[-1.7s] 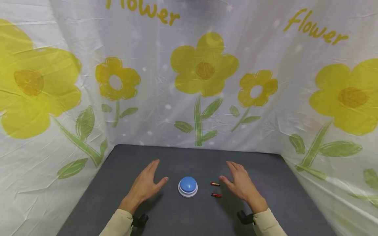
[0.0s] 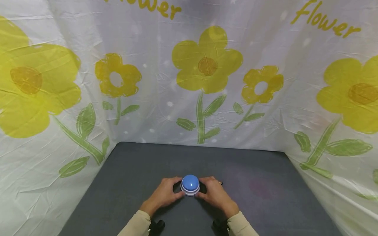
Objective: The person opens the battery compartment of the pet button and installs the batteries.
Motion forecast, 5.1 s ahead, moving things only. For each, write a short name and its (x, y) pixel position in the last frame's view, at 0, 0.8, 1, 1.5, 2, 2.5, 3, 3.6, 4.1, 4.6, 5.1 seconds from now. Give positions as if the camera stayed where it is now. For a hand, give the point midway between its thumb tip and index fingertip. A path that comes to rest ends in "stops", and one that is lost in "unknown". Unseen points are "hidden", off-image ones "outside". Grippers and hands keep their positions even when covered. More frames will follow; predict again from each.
blue and white pet button: (190, 185) (190, 185) (190, 184) (189, 174) (188, 166) (188, 164) (189, 168) (189, 178) (188, 185) stops
white battery cover: hidden hidden hidden hidden hidden hidden (189, 166) (189, 174) (188, 181) stops
left hand: (182, 185) (182, 185) (182, 184) (181, 174) (178, 166) (176, 162) (178, 167) (178, 176) (177, 184) (177, 188) (178, 189)
right hand: (194, 187) (192, 186) (192, 185) (194, 176) (194, 169) (192, 168) (194, 169) (193, 179) (193, 186) (194, 188) (187, 180)

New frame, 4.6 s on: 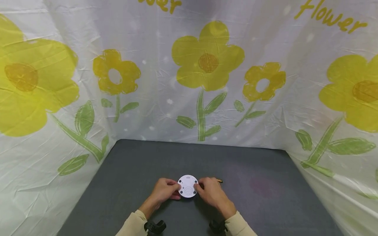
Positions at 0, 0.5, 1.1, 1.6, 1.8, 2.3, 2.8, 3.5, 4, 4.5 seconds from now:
white battery cover: (188, 182) (187, 181) (185, 181) (186, 181) (199, 172) (247, 179) (247, 189) stops
right hand: (194, 186) (187, 179) (183, 179) (183, 177) (196, 170) (242, 176) (243, 186) (241, 184) (229, 176) (215, 177)

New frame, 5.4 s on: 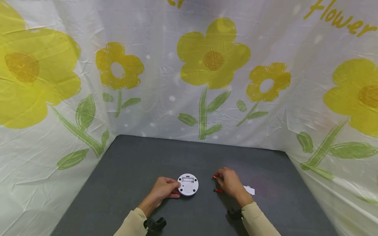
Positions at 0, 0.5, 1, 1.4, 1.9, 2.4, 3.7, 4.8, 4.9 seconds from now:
red and gold battery: (217, 177) (210, 171) (199, 171) (192, 176) (190, 178) stops
right hand: (212, 177) (206, 172) (195, 172) (189, 175) (187, 177) (185, 177) (189, 175) stops

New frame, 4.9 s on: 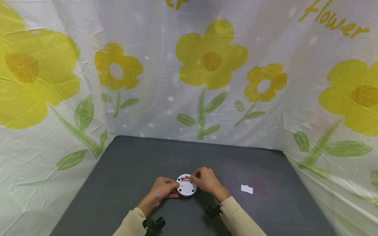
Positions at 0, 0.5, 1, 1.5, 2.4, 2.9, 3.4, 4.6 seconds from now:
red and gold battery: (217, 191) (217, 191) (217, 191) (215, 190) (215, 190) (213, 186) (206, 177) (190, 173)
right hand: (188, 177) (198, 171) (211, 175) (212, 186) (212, 190) (210, 185) (202, 177) (186, 173)

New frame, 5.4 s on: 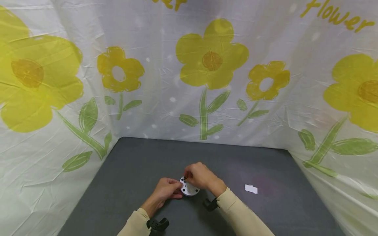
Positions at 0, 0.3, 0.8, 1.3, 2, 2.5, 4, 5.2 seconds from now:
white battery cover: (251, 189) (251, 189) (251, 189) (251, 189) (251, 189) (251, 189) (250, 188) (210, 168)
right hand: (183, 178) (183, 178) (183, 175) (184, 177) (184, 178) (200, 174) (244, 188) (206, 169)

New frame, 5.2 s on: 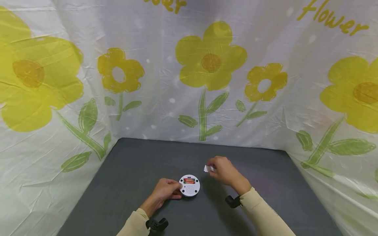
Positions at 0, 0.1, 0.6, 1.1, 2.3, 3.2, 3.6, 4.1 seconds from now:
white battery cover: (209, 168) (204, 169) (192, 174) (188, 178) stops
right hand: (205, 169) (201, 169) (188, 174) (184, 177) (185, 176) (197, 176) (199, 184) (194, 188)

